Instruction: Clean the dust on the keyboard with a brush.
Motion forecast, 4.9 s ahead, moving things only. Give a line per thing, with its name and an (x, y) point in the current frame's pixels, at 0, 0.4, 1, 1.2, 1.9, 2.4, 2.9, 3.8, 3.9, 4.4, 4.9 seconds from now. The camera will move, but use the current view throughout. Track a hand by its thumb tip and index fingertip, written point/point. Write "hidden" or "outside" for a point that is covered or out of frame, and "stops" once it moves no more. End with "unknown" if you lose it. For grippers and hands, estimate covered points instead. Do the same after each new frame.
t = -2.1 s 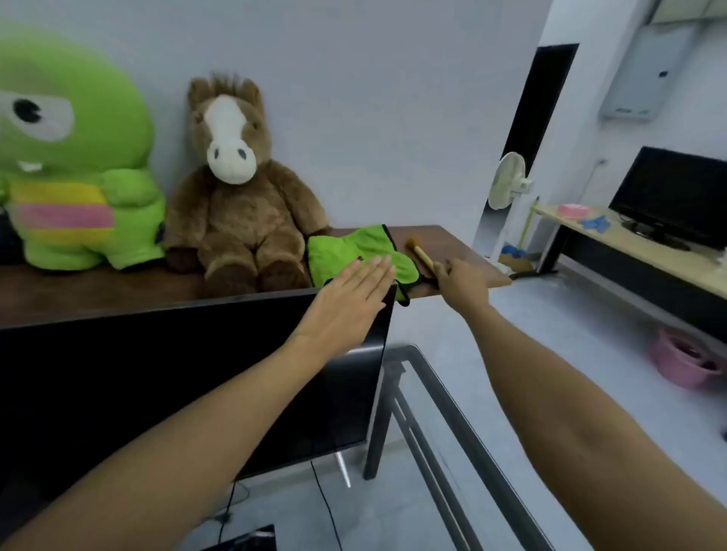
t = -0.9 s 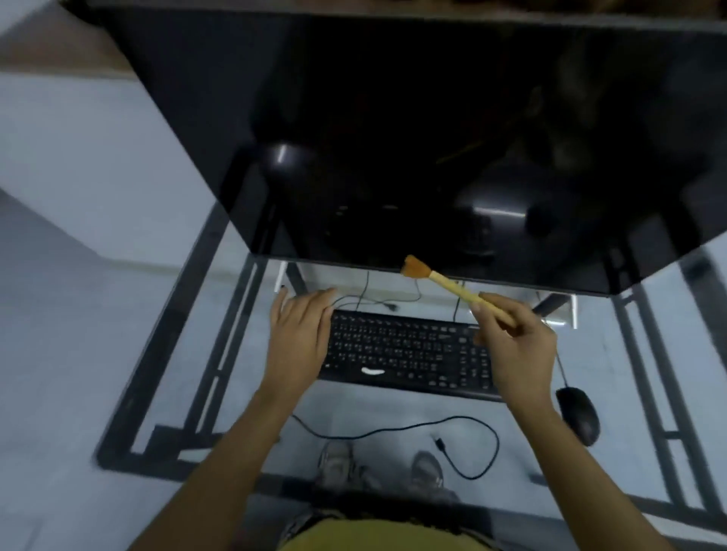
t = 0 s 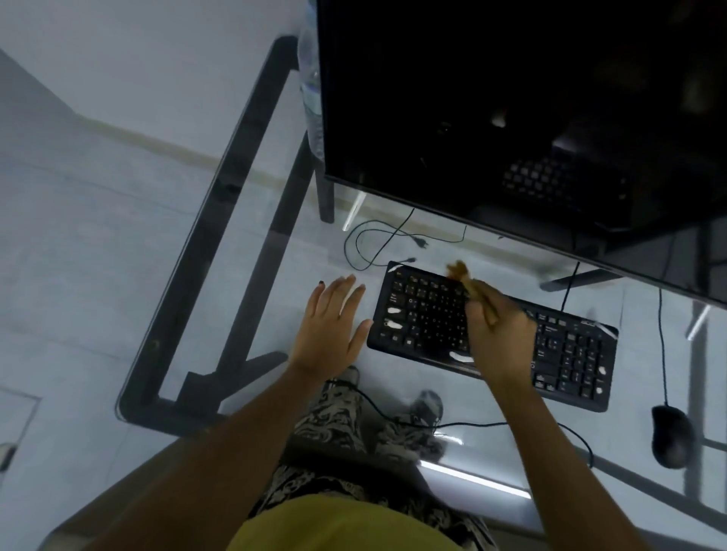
yellow-handled dusting brush: (474, 291) (465, 301) (468, 336) (434, 378) (436, 369) (463, 291) (445, 308) (490, 307) (486, 318) (531, 325) (552, 374)
left hand: (368, 319)/(358, 289) (368, 318)/(360, 289) (361, 316)/(359, 288) (358, 313)/(358, 289) (358, 313)/(358, 289) (360, 314)/(358, 289) (367, 318)/(360, 289) (380, 311)/(382, 277) (415, 318)/(423, 283) (443, 332)/(442, 300) (462, 333)/(455, 299)
right hand: (478, 300)/(468, 280) (470, 313)/(455, 294) (475, 343)/(459, 323) (443, 370)/(419, 362) (442, 363)/(426, 361) (469, 293)/(458, 280) (451, 308)/(436, 302) (494, 309)/(474, 299) (499, 310)/(477, 309) (537, 336)/(518, 323) (559, 367)/(539, 364)

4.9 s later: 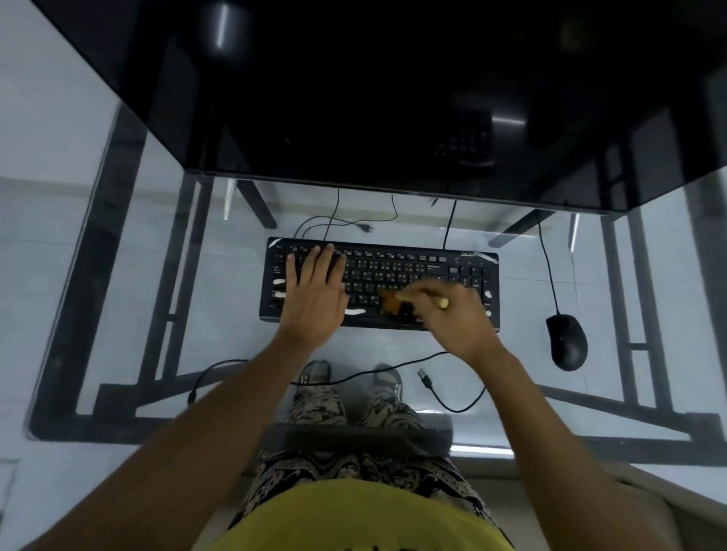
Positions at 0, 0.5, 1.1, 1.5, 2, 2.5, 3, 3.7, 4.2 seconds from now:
yellow-handled dusting brush: (412, 301) (431, 304) (457, 292) (465, 288) (458, 280) (538, 288) (481, 327) (475, 270) (476, 255)
left hand: (341, 287)/(337, 259) (379, 283)/(371, 255) (398, 310)/(388, 285) (408, 352)/(399, 321) (409, 354)/(400, 320) (413, 355)/(401, 320) (414, 355)/(402, 321) (404, 360)/(391, 326) (371, 363)/(360, 331)
right hand: (415, 293)/(401, 296) (428, 284)/(421, 300) (459, 289)/(447, 300) (468, 273)/(454, 284) (467, 283)/(448, 274) (550, 294)/(534, 281) (484, 322)/(474, 331) (479, 275)/(463, 260) (479, 259)/(470, 243)

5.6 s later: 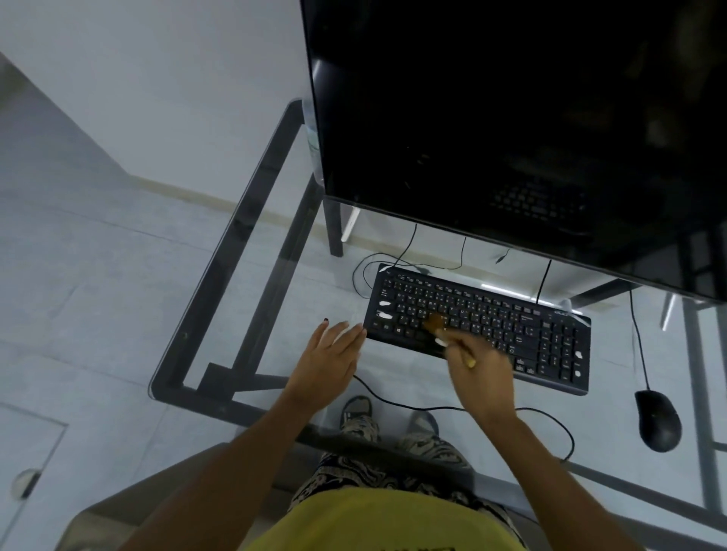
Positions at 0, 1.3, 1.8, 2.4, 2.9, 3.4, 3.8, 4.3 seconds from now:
yellow-handled dusting brush: (451, 341) (413, 288) (462, 296) (516, 346) (529, 344) (671, 356) outside outside
left hand: (354, 356)/(358, 336) (350, 345)/(361, 329) (350, 340)/(360, 329) (432, 330)/(443, 299) (432, 331)/(444, 308) (545, 330)/(549, 310) (718, 388)/outside outside
right hand: (451, 347)/(439, 332) (421, 292)/(410, 280) (466, 297)/(449, 289) (521, 347)/(506, 339) (537, 351)/(522, 334) (660, 375)/(661, 351) outside outside

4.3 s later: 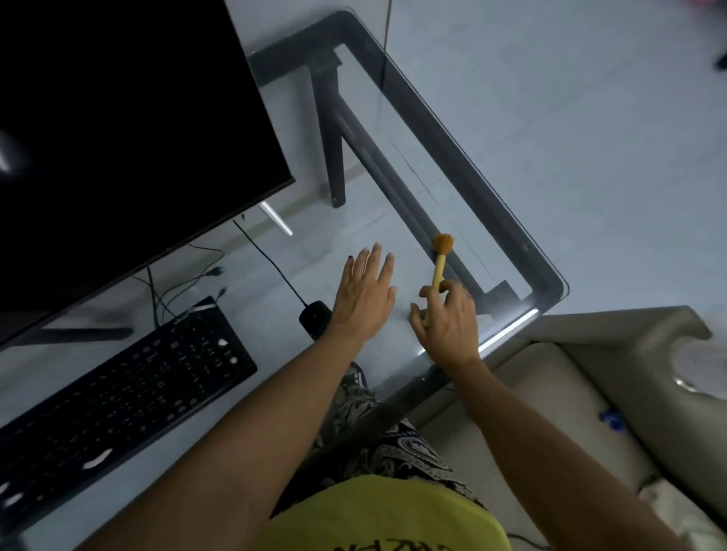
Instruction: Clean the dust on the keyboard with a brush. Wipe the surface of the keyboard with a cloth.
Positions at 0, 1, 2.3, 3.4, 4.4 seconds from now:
green microfiber cloth: hidden hidden hidden (118, 421) (34, 450)

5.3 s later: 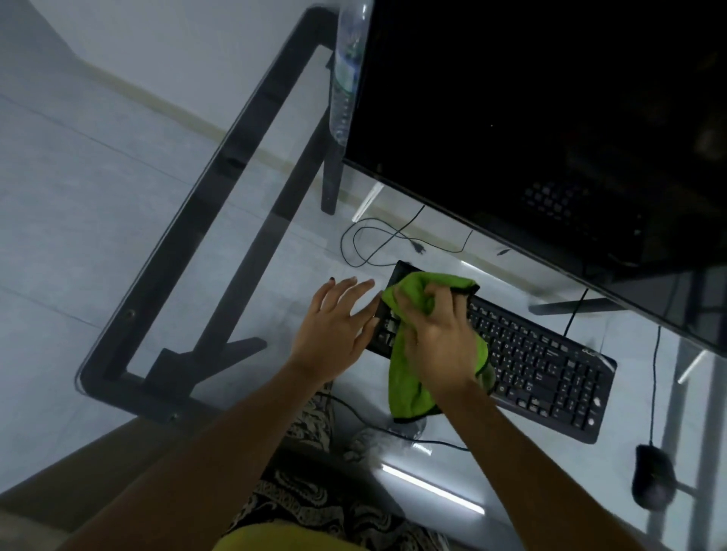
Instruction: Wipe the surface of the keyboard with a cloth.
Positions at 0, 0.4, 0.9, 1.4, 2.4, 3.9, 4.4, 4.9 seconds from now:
green microfiber cloth: (432, 343) (428, 354) (425, 333) (419, 324) (428, 364) (427, 340) (439, 313) (431, 309)
left hand: (370, 316)/(373, 299) (370, 316)/(373, 299) (371, 316)/(375, 295) (373, 347)/(379, 277) (376, 351)/(390, 282) (375, 348)/(378, 270) (373, 321)/(380, 278) (369, 314)/(376, 272)
right hand: (414, 325)/(403, 295) (413, 336)/(400, 307) (394, 306)/(403, 280) (401, 297)/(408, 270) (400, 361)/(386, 335) (396, 319)/(388, 308) (409, 284)/(407, 268) (406, 275)/(404, 257)

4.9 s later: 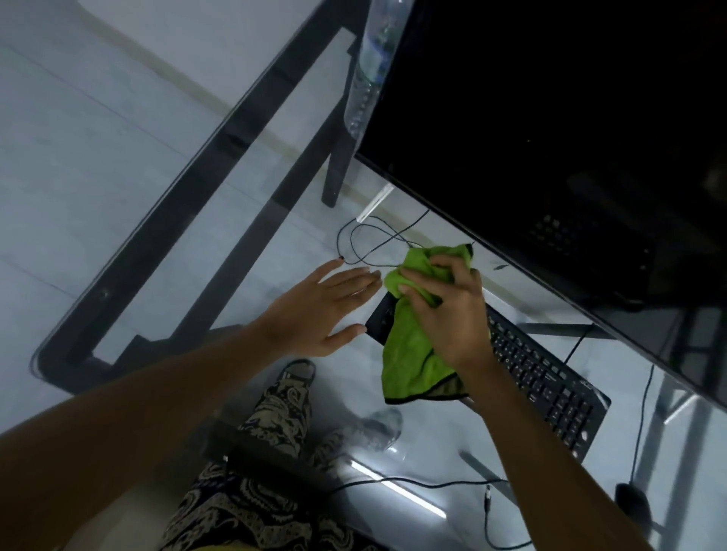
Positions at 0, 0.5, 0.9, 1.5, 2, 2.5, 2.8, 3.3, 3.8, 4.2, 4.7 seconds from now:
green microfiber cloth: (429, 325) (452, 327) (482, 336) (507, 360) (555, 388) (549, 379) (503, 353) (575, 410) (601, 420) (613, 421) (598, 421)
left hand: (364, 322)/(376, 278) (379, 330)/(397, 295) (383, 328)/(391, 295) (391, 344)/(402, 306) (420, 355)/(428, 306) (417, 354)/(428, 307) (415, 352)/(425, 306) (419, 353)/(430, 310) (494, 401)/(486, 349) (493, 421)/(489, 351) (491, 422)/(483, 355)
right hand: (407, 286)/(408, 267) (440, 294)/(442, 267) (460, 294)/(460, 274) (470, 322)/(501, 283) (534, 360)/(556, 331) (536, 357)/(556, 324) (492, 330)/(505, 299) (567, 398)/(597, 377) (587, 420)/(608, 387) (600, 411)/(615, 383) (580, 411)/(596, 385)

